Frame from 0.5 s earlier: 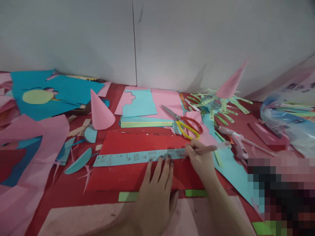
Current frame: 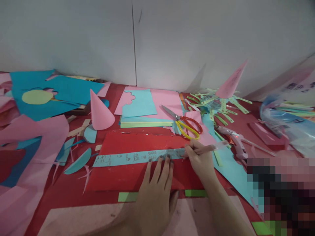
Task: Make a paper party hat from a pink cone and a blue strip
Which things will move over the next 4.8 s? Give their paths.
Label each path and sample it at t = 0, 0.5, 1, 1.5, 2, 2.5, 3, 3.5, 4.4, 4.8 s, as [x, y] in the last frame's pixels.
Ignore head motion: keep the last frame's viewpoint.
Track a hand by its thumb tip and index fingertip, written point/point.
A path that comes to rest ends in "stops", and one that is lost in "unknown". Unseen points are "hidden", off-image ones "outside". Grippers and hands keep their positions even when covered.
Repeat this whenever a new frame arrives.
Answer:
pink pen: [205, 149] [207, 149] [207, 148] [208, 149] [208, 148] [208, 147] [207, 148] [206, 148] [215, 154] [215, 155]
right hand: [187, 145]/[192, 155] [189, 146]/[194, 153] [188, 146]/[194, 153] [190, 145]/[192, 153] [191, 145]/[193, 152] [190, 145]/[194, 153] [190, 146]/[193, 153] [190, 146]/[194, 154] [192, 146]/[198, 158] [192, 146]/[198, 158]

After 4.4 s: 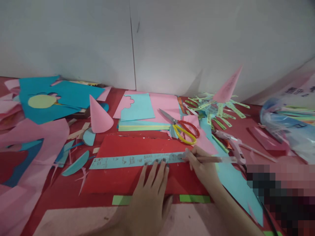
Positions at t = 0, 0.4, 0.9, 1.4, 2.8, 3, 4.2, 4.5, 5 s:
light blue paper strip with writing: [141, 160] [141, 160] [141, 160] [141, 160] [141, 160] [141, 160] [145, 160] [145, 162] [149, 150]
pink pen: [209, 159] [209, 160] [209, 159] [211, 160] [184, 159] [161, 137] [155, 139] stops
left hand: [170, 194]/[170, 168] [171, 195]/[170, 169] [172, 195]/[170, 169] [171, 195]/[170, 169] [154, 181]/[156, 159] [131, 157]/[136, 145] [133, 156]/[131, 155] [134, 156]/[133, 156] [147, 162]/[152, 157]
right hand: [187, 150]/[193, 162] [187, 150]/[193, 163] [188, 152]/[193, 162] [189, 152]/[194, 162] [188, 148]/[182, 137] [175, 136]/[171, 129] [161, 149]/[155, 144] [157, 157]/[158, 156] [167, 151]/[160, 149]

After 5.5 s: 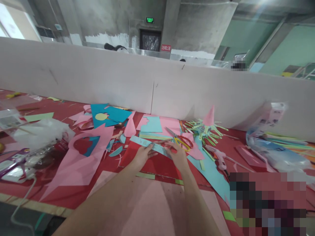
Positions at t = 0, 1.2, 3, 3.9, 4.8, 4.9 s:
light blue paper strip with writing: [157, 148] [157, 146] [163, 142] [153, 149] [161, 151] [164, 149]
right hand: [168, 147]/[166, 145] [165, 144]/[159, 141] [194, 142]/[192, 144] [174, 142]/[171, 140] [173, 142]/[170, 145] [178, 142]/[176, 145]

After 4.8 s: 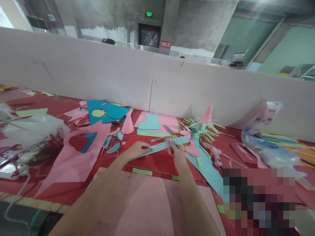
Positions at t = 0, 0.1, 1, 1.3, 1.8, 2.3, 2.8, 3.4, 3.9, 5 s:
light blue paper strip with writing: [158, 147] [162, 145] [164, 138] [164, 139] [164, 137] [163, 136] [160, 135] [158, 135] [158, 140] [147, 142]
right hand: [170, 140]/[168, 142] [176, 139]/[174, 142] [187, 138]/[185, 136] [186, 140]/[192, 136] [182, 141]/[184, 134] [178, 141]/[182, 133] [176, 140]/[180, 132] unknown

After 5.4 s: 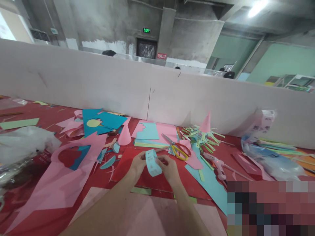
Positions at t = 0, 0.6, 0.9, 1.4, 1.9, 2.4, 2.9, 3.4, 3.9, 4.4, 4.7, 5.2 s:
light blue paper strip with writing: [153, 163] [154, 163] [159, 165] [160, 169] [161, 172] [157, 167] stops
left hand: [154, 158]/[153, 154] [153, 158]/[152, 156] [156, 160]/[156, 152] [158, 165]/[158, 158] [156, 164]/[157, 158] [156, 159]/[151, 160] [154, 160]/[150, 160] [155, 158]/[154, 158] [154, 156]/[155, 156] [157, 160]/[154, 160] [156, 159]/[153, 160] [155, 158]/[153, 161]

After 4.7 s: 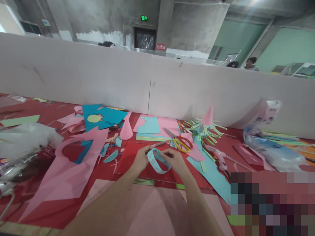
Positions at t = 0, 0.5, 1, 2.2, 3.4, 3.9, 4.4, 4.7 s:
light blue paper strip with writing: [158, 161] [158, 160] [158, 161] [163, 158] [162, 155] [162, 155] [161, 153] [162, 151]
pink hot glue gun: [220, 155] [220, 155] [220, 155] [220, 155] [220, 155] [215, 148] [210, 140] [176, 141]
left hand: [158, 152]/[155, 153] [157, 151]/[155, 154] [156, 154]/[157, 153] [158, 160]/[165, 158] [157, 155]/[159, 155] [158, 156]/[158, 157] [158, 153]/[158, 155] [159, 149]/[159, 152]
right hand: [161, 154]/[160, 155] [162, 153]/[159, 155] [163, 154]/[161, 156] [166, 147]/[165, 155] [220, 155]/[220, 156] unknown

